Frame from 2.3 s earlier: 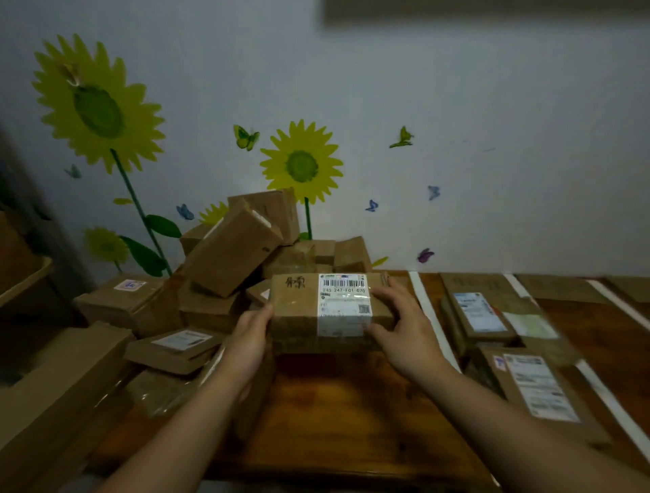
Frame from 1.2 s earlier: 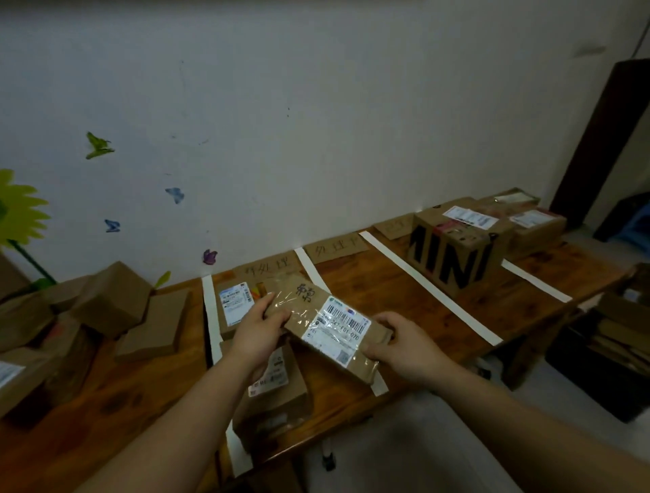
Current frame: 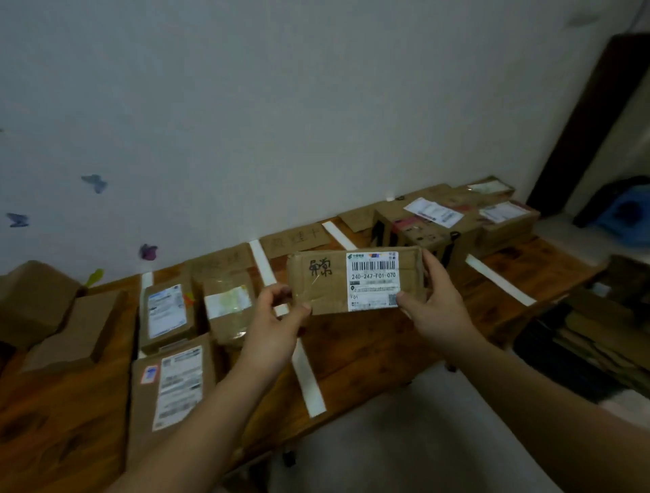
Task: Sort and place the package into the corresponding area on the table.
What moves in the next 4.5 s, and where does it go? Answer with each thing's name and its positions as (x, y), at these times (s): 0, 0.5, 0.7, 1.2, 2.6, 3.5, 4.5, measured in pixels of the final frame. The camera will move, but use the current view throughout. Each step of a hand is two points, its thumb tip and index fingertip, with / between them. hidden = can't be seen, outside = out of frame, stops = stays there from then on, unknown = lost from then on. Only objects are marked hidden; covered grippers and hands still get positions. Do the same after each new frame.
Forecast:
small taped cardboard box with barcode label: (357, 281) (595, 262) (610, 253) (557, 236) hidden hidden hidden
left hand: (304, 299)/(296, 281) (553, 277)/(523, 252) (574, 267)/(546, 248) (536, 242)/(517, 234) (433, 394)/(367, 384) outside outside
right hand: (398, 292)/(420, 244) outside outside (592, 227)/(596, 219) (460, 296)/(428, 275) outside outside

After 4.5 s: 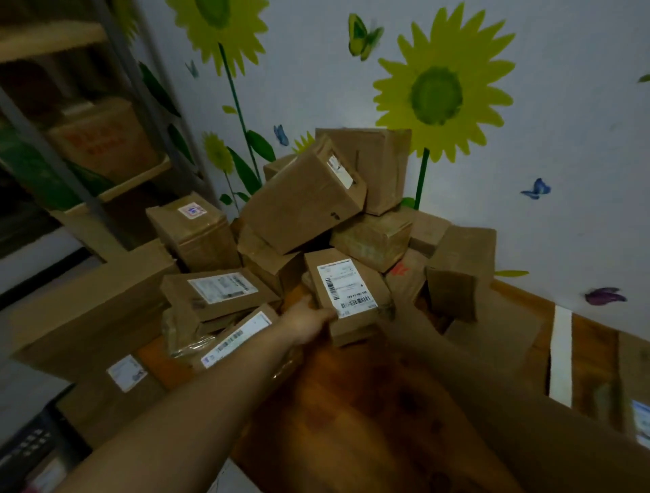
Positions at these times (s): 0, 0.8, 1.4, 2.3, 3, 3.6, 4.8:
wide flat cardboard box with large white label: (347, 293) (308, 338) (338, 368) (568, 447) hidden hidden hidden
left hand: (336, 308)/(327, 298) (279, 363)/(287, 359) (247, 342)/(241, 299) (421, 486)/(430, 405) unknown
right hand: (373, 314)/(382, 300) (353, 378)/(361, 358) (413, 421)/(503, 353) outside unknown

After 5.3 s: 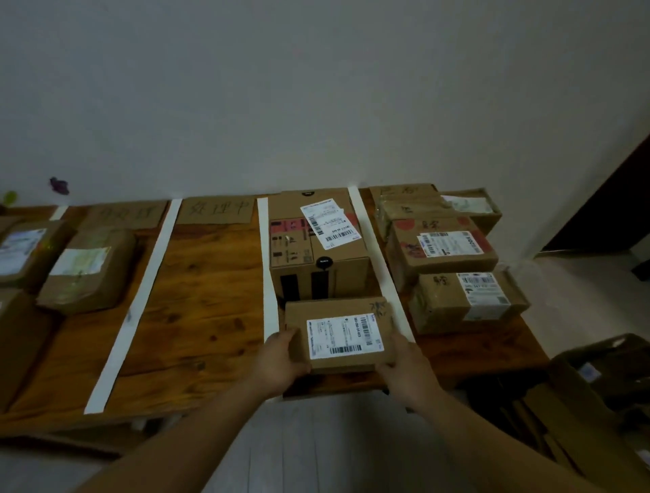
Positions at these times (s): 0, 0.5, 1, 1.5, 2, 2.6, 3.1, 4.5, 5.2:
left hand: (309, 367)/(297, 326) (311, 361)/(300, 327) (245, 265)/(224, 233) (47, 248)/(40, 205) outside outside outside outside outside
right hand: (373, 360)/(373, 336) (368, 360)/(367, 325) (326, 260)/(334, 231) (160, 245)/(192, 217) outside outside outside outside outside

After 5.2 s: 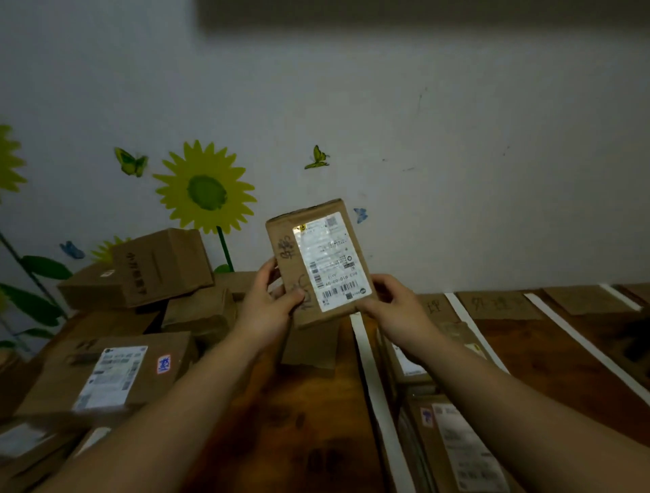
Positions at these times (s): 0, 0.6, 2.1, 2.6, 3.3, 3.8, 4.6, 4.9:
thick cardboard box with yellow-cornered label and handwriting: (321, 262) (450, 285) outside outside outside outside outside outside
left hand: (300, 291)/(284, 254) (406, 297)/(413, 278) outside outside outside outside outside outside
right hand: (351, 296)/(356, 275) (483, 352)/(492, 321) outside outside outside outside outside outside

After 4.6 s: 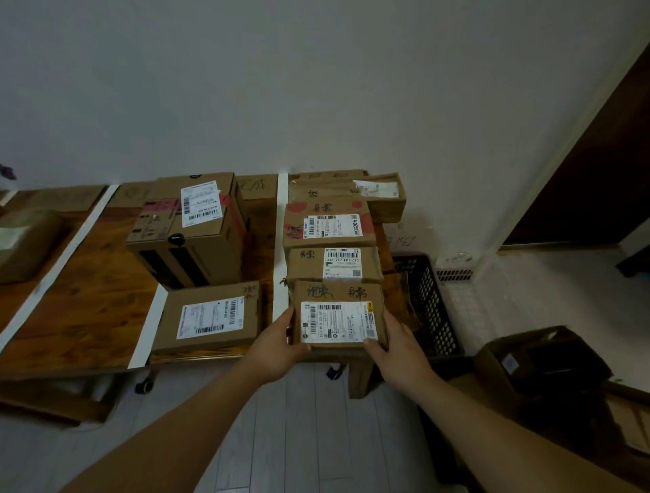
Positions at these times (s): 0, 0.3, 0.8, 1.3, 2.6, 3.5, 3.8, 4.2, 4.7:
left hand: (311, 343)/(303, 302) (309, 337)/(302, 300) (212, 315)/(194, 283) outside outside outside outside outside outside
right hand: (364, 338)/(374, 303) (365, 327)/(370, 296) (309, 291)/(325, 266) outside/(11, 250) outside outside outside outside outside

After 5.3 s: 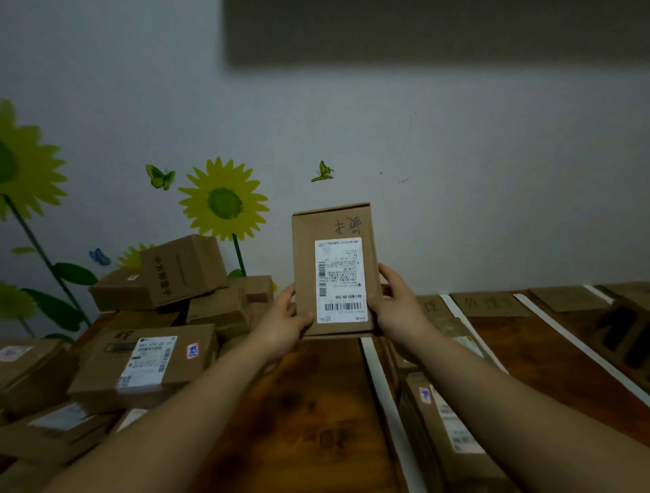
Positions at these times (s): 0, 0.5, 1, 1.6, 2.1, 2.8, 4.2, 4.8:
slim cardboard mailer box with white label: (335, 270) (418, 299) (598, 388) outside (627, 353) (595, 350) (604, 328) hidden
left hand: (312, 313)/(301, 282) (381, 333)/(377, 293) (533, 405)/(526, 357) outside/(640, 391) (609, 392)/(585, 367) (587, 386)/(564, 364) (515, 340)/(485, 312) (267, 422)/(227, 392)
right hand: (357, 287)/(371, 260) (431, 329)/(450, 297) (626, 433)/(645, 398) outside (643, 386)/(630, 365) (611, 384)/(592, 369) (538, 336)/(520, 313) (356, 369)/(348, 340)

